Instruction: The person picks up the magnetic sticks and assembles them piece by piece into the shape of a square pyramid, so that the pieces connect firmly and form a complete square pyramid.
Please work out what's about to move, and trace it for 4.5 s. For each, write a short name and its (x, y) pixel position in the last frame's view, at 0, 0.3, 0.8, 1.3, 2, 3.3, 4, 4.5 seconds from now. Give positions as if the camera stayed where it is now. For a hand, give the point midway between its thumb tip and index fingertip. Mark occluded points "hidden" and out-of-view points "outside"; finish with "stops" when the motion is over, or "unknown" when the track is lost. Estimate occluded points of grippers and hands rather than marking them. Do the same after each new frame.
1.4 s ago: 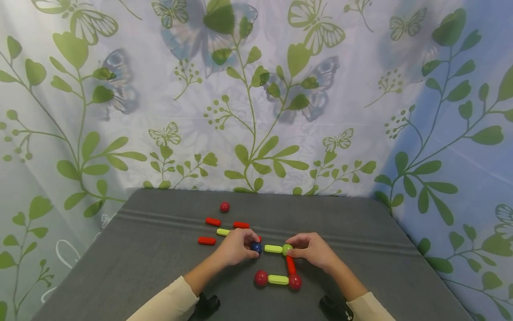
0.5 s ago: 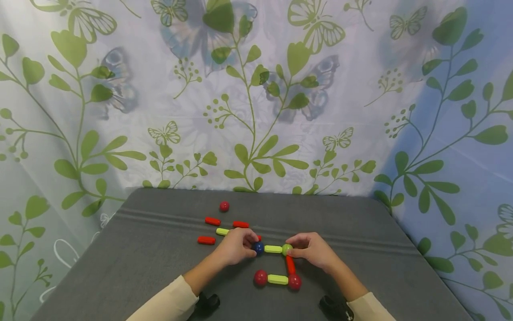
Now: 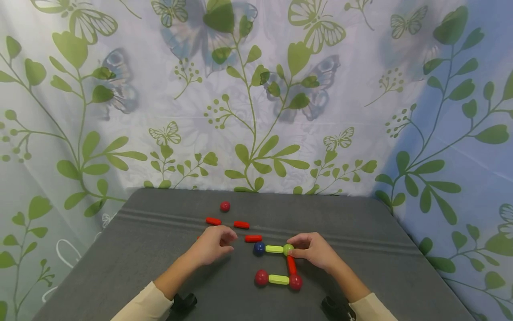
red magnetic stick: (208, 240) (208, 240) (208, 240) (208, 240) (208, 240) (238, 255) (253, 260) (258, 261)
left hand: (238, 246) (228, 245) (215, 242) (212, 243) (214, 243) (245, 257) (259, 259) (263, 262)

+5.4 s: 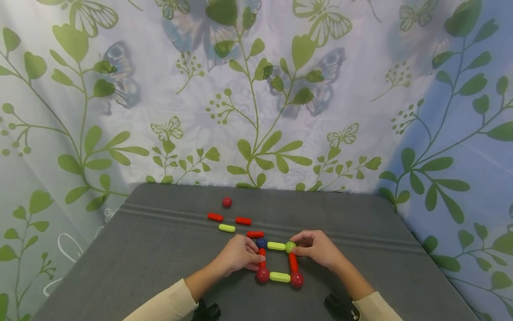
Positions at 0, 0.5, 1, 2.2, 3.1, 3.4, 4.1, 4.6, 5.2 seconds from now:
magnetic stick and ball frame: (277, 261) (278, 261) (280, 262) (289, 261) stops
red magnetic stick: (262, 259) (263, 259) (272, 258) stops
lime green magnetic stick: (227, 228) (227, 228) (227, 228) (228, 229) (232, 231) (241, 236) (264, 249) (277, 261) (278, 264)
left hand: (265, 259) (265, 260) (251, 245) (234, 230) (238, 234) (248, 239) (269, 253) (282, 264) (282, 265)
right hand: (295, 248) (293, 247) (295, 248) (304, 247) stops

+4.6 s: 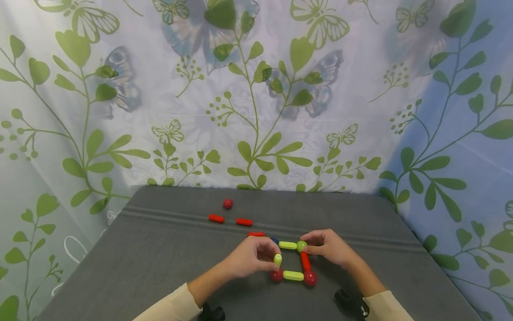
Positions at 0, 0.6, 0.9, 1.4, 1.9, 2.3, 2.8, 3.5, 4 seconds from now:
blue magnetic ball: (275, 242) (275, 242) (273, 242) (273, 242) (265, 251) (263, 253) (263, 255) (266, 256) (262, 254)
lime green magnetic stick: (277, 261) (279, 265) (279, 265) (279, 265) (290, 270) (289, 270) (291, 269) (299, 262) (293, 265)
left hand: (283, 264) (283, 265) (276, 245) (278, 243) (271, 255) (269, 256) (267, 249) (260, 239) (260, 239)
right hand: (305, 246) (305, 246) (307, 247) (307, 272) (312, 265) (311, 262) (311, 259) (310, 247) (309, 252)

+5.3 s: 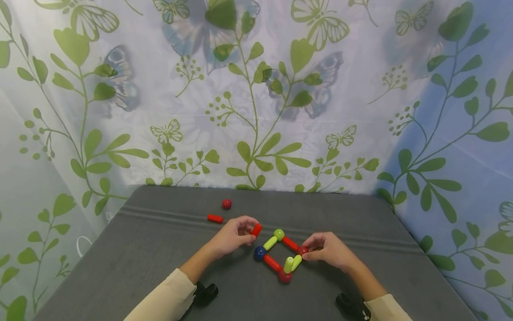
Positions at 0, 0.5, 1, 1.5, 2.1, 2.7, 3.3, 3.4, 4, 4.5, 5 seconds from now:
magnetic stick and ball frame: (281, 255) (281, 255) (281, 254) (281, 253) (277, 250) (273, 249) stops
blue magnetic ball: (260, 253) (260, 253) (260, 253) (260, 253) (259, 256) (265, 268) (271, 270) stops
red magnetic stick: (272, 263) (272, 263) (272, 263) (272, 263) (271, 261) (280, 262) (283, 258) stops
lime green magnetic stick: (289, 265) (289, 265) (289, 265) (289, 265) (289, 259) (295, 247) (294, 240) stops
red magnetic stick: (256, 231) (258, 234) (261, 239) (262, 242) (258, 245) (265, 256) (273, 258) stops
left hand: (261, 233) (263, 237) (267, 240) (268, 246) (261, 256) (267, 269) (269, 265) (267, 259) (251, 223) stops
right hand: (308, 254) (308, 254) (308, 254) (307, 252) (297, 270) (296, 260) (296, 252) stops

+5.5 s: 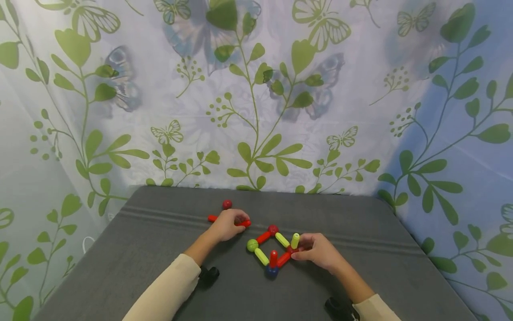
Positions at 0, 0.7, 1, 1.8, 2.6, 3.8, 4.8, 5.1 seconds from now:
blue magnetic ball: (272, 271) (272, 271) (272, 271) (272, 272) (287, 257) (290, 249) stops
red magnetic stick: (284, 259) (284, 259) (284, 259) (283, 259) (282, 241) (278, 238) stops
lime green magnetic stick: (295, 241) (295, 241) (295, 241) (294, 239) (280, 221) (271, 219) stops
red magnetic stick: (273, 259) (273, 259) (273, 259) (273, 259) (289, 247) (291, 240) stops
red magnetic stick: (244, 224) (253, 231) (255, 235) (253, 236) (259, 249) (268, 255) stops
left hand: (250, 226) (258, 232) (259, 235) (259, 248) (260, 263) (247, 238) (225, 219) (224, 221)

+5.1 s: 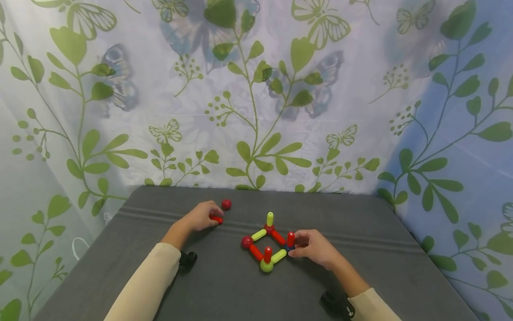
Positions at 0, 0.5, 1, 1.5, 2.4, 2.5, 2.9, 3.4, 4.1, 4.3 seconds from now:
blue magnetic ball: (289, 249) (289, 249) (289, 249) (289, 249) (289, 249) (289, 249) (289, 249) (288, 245) (279, 235) (277, 234)
red magnetic stick: (278, 237) (278, 237) (278, 237) (278, 237) (278, 237) (278, 237) (278, 237) (276, 236) (264, 235) (263, 233)
lime green magnetic stick: (270, 219) (270, 219) (270, 219) (270, 219) (270, 219) (270, 219) (270, 219) (266, 219) (252, 224) (250, 224)
red magnetic stick: (291, 240) (291, 240) (291, 240) (291, 240) (291, 240) (291, 240) (291, 240) (289, 236) (280, 227) (278, 225)
red magnetic stick: (268, 255) (268, 255) (268, 255) (268, 255) (268, 255) (268, 255) (268, 255) (270, 254) (280, 253) (281, 251)
red magnetic stick: (216, 219) (216, 219) (219, 220) (232, 227) (246, 227) (247, 228) (247, 231) (246, 235) (247, 250) (248, 251)
left hand: (224, 221) (222, 222) (226, 224) (237, 230) (251, 229) (252, 230) (252, 233) (252, 246) (252, 260) (252, 262)
right hand: (292, 249) (292, 249) (293, 250) (293, 249) (293, 249) (293, 250) (293, 249) (294, 246) (282, 265) (283, 261)

